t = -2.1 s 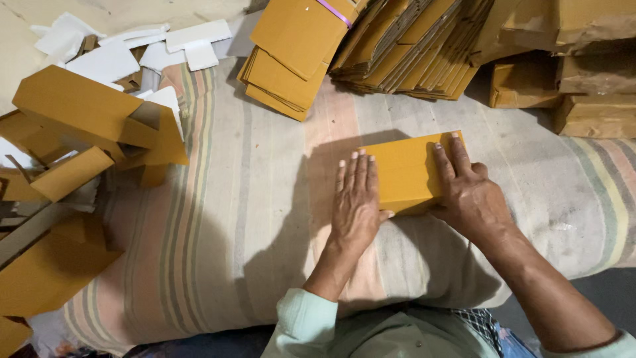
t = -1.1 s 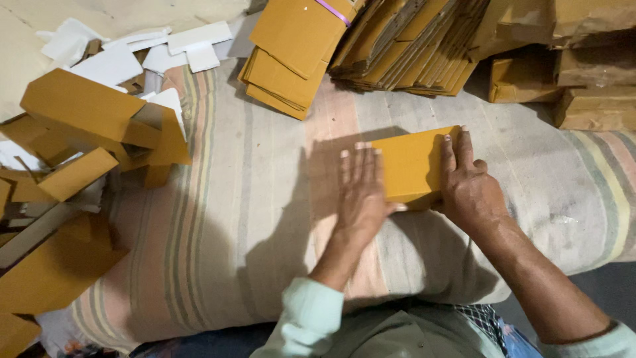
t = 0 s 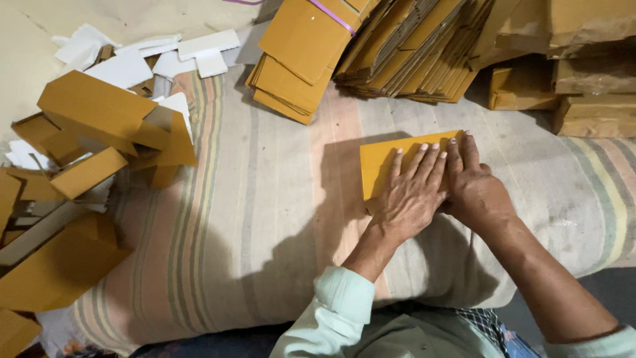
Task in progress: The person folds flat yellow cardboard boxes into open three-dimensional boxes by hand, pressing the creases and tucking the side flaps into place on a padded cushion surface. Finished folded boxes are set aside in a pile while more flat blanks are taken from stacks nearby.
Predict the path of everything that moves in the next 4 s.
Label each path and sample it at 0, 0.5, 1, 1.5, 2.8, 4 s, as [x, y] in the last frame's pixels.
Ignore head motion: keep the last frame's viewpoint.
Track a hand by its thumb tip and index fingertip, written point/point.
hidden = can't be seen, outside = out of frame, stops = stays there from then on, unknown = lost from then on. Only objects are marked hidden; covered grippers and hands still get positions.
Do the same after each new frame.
left hand: [446, 193]/[440, 153] [393, 212]/[378, 161] [411, 201]/[406, 157] [411, 176]/[385, 147] [391, 147]/[381, 147] [394, 142]/[379, 142]
right hand: [437, 206]/[449, 141] [429, 212]/[453, 140] [430, 212]/[451, 140] [415, 191]/[450, 140] [415, 133]/[427, 145] [453, 171]/[490, 146]

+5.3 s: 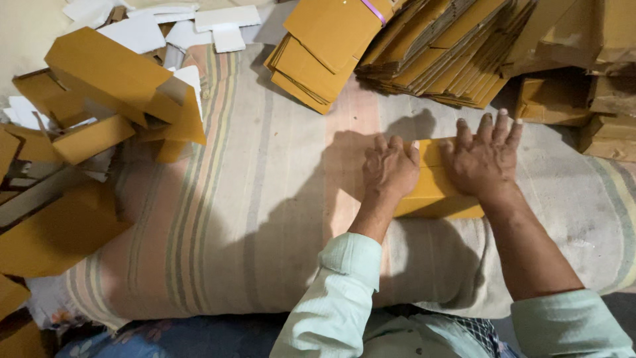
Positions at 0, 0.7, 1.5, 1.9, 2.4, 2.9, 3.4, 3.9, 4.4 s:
yellow cardboard box: [433, 179] [428, 179] [428, 178] [424, 184] [425, 191] stops
left hand: [416, 146]/[398, 144] [409, 144]/[392, 144] [393, 155]/[376, 140] [385, 162]/[381, 155] [374, 162]/[375, 157] [377, 160]/[375, 157] [372, 157]/[374, 154] stops
right hand: [444, 142]/[462, 118] [431, 142]/[445, 135] [455, 148]/[460, 130] [456, 158]/[461, 138] [374, 181]/[382, 149] [392, 171]/[408, 144] [432, 162]/[448, 135] [432, 182]/[447, 148] [373, 226]/[396, 177]

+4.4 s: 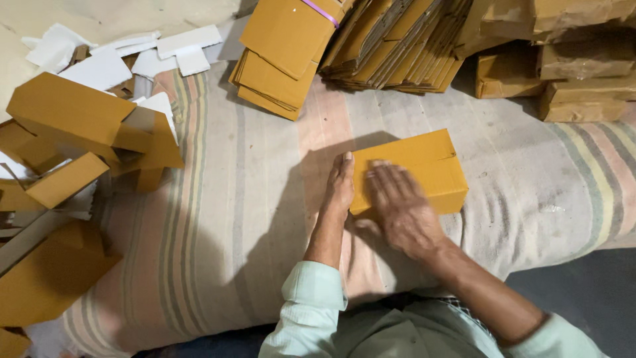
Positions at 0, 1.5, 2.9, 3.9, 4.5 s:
left hand: [347, 153]/[352, 150] [350, 151]/[356, 152] [379, 157]/[357, 136] [391, 147]/[375, 137] [366, 152]/[354, 141]
right hand: [357, 222]/[373, 170] [401, 169]/[423, 135] [404, 145]/[425, 131] [406, 145]/[420, 125] [415, 138]/[428, 125]

